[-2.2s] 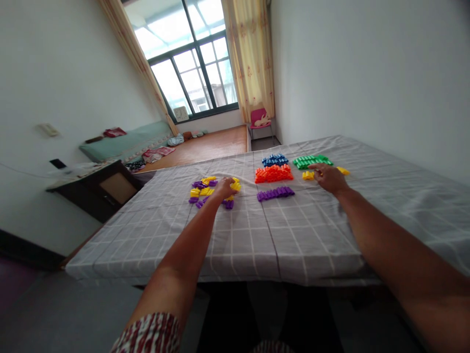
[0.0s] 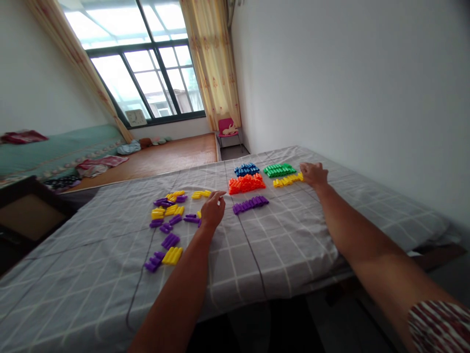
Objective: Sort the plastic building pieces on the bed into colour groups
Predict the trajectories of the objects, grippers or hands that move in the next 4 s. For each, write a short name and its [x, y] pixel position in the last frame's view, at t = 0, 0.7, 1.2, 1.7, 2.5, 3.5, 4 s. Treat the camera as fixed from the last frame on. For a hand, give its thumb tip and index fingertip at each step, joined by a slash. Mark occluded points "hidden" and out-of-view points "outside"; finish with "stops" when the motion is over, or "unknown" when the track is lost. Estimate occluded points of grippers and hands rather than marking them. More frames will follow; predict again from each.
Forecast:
yellow building piece: [197, 195] [197, 195] [198, 196] [198, 196] [274, 182] hidden hidden
left hand: [221, 199]/[226, 192] [221, 201]/[227, 197] [212, 195]/[215, 190] [197, 201]/[197, 194] [274, 186]/[277, 177] [284, 182]/[284, 174] [202, 198]/[208, 193]
right hand: [300, 167]/[300, 168] [290, 172]/[292, 177] [299, 165]/[296, 162] [296, 166]/[292, 162] [302, 166]/[297, 164] unknown

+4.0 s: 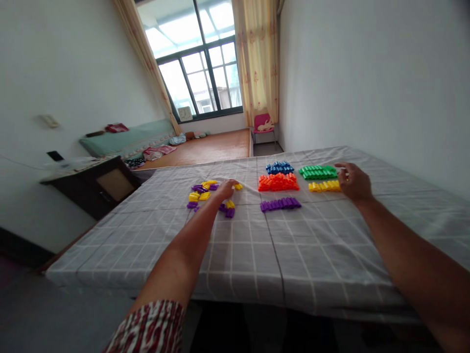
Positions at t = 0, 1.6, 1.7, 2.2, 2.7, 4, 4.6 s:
yellow building piece: [239, 186] hidden [337, 185] hidden hidden hidden hidden
yellow building piece: [194, 196] [194, 196] [194, 196] [194, 196] [190, 196] [354, 173] [355, 186]
left hand: [231, 189]/[237, 184] [203, 192]/[203, 189] [195, 191]/[195, 188] [206, 192]/[208, 188] [193, 201]/[191, 193] [260, 186]/[258, 181] [195, 196]/[197, 192]

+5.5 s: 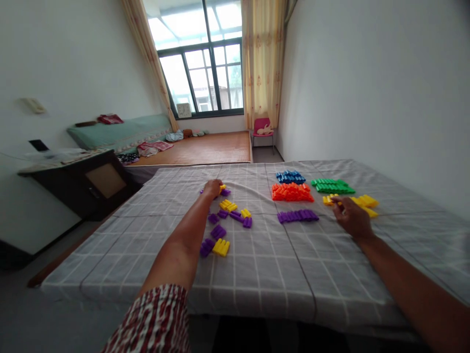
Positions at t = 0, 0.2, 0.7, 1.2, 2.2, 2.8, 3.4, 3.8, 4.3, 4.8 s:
yellow building piece: [222, 186] [222, 186] [222, 186] [222, 186] [255, 192] [305, 201] [361, 212] stops
left hand: [221, 187]/[223, 185] [216, 187]/[219, 184] [220, 192]/[217, 186] [216, 198]/[219, 195] [254, 191]/[252, 191] [238, 204]/[238, 200] [206, 202]/[206, 200] [222, 204]/[226, 201] [226, 203]/[229, 201] [231, 204]/[234, 198]
right hand: [335, 205]/[333, 199] [335, 206]/[333, 200] [339, 206]/[337, 200] [338, 206]/[336, 201] [285, 202]/[280, 192] [332, 205]/[325, 194] [352, 211]/[348, 203] [303, 214]/[295, 210] [303, 213]/[294, 209] [283, 215]/[273, 212]

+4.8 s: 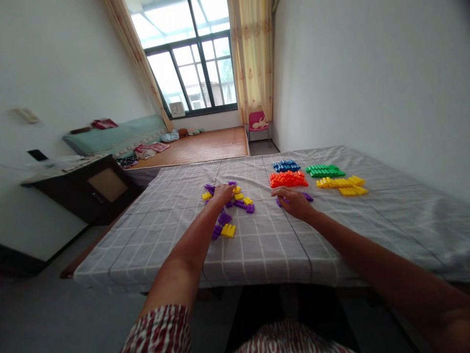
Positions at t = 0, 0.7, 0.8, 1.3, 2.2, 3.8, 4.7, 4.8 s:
yellow building piece: [236, 190] [266, 192] [284, 185] [335, 191] stops
yellow building piece: hidden [221, 188] [221, 188] [221, 188] [221, 188] hidden [287, 197] [299, 189]
left hand: [233, 194]/[235, 188] [261, 194]/[269, 187] [254, 193]/[262, 185] [225, 192]/[230, 191] [221, 192]/[224, 188] unknown
right hand: [280, 198]/[271, 196] [269, 191]/[269, 188] [288, 186]/[290, 184] [339, 188]/[341, 189] [291, 186]/[291, 184] [292, 196]/[290, 194] [289, 201]/[286, 191] [304, 196]/[301, 186]

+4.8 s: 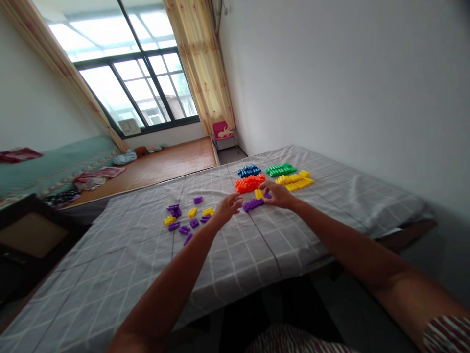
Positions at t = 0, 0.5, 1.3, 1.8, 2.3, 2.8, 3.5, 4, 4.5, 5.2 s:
yellow building piece: [208, 211] [208, 211] [208, 211] [208, 211] [208, 211] [208, 211] [208, 211] [208, 211] [213, 208] [305, 173]
yellow building piece: [258, 194] [290, 186] [287, 189] hidden hidden hidden hidden hidden hidden hidden
yellow building piece: [216, 214] [216, 214] [215, 216] [279, 181] [303, 175] hidden hidden hidden hidden hidden
left hand: [243, 200]/[241, 195] [172, 206]/[173, 205] [155, 226]/[158, 221] stops
right hand: [266, 199]/[261, 190] [292, 184]/[288, 181] [218, 215]/[219, 214] [280, 180]/[281, 179] [295, 175]/[296, 175] [209, 213]/[208, 206] [209, 213]/[210, 209] [212, 209]/[210, 206] [215, 213]/[210, 207] [305, 179]/[300, 173]

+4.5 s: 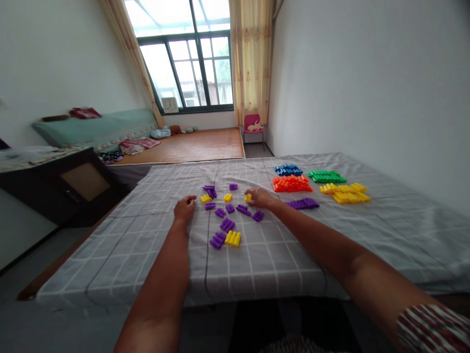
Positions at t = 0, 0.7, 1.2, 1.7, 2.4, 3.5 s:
yellow building piece: [248, 197] [364, 186] [367, 190] hidden hidden hidden
yellow building piece: [228, 198] [228, 198] [228, 198] [228, 198] [256, 193] [366, 195]
yellow building piece: [206, 198] [206, 198] [206, 198] [206, 198] [204, 200] [309, 187]
left hand: [193, 201]/[196, 197] [193, 199]/[194, 197] [193, 199]/[193, 196] [196, 202]/[199, 198] [205, 204]/[202, 199] [305, 191]/[306, 183]
right hand: [249, 202]/[245, 196] [362, 192]/[356, 183] [367, 190]/[357, 188] [251, 199]/[246, 195] [260, 199]/[251, 190] [379, 197]/[372, 187]

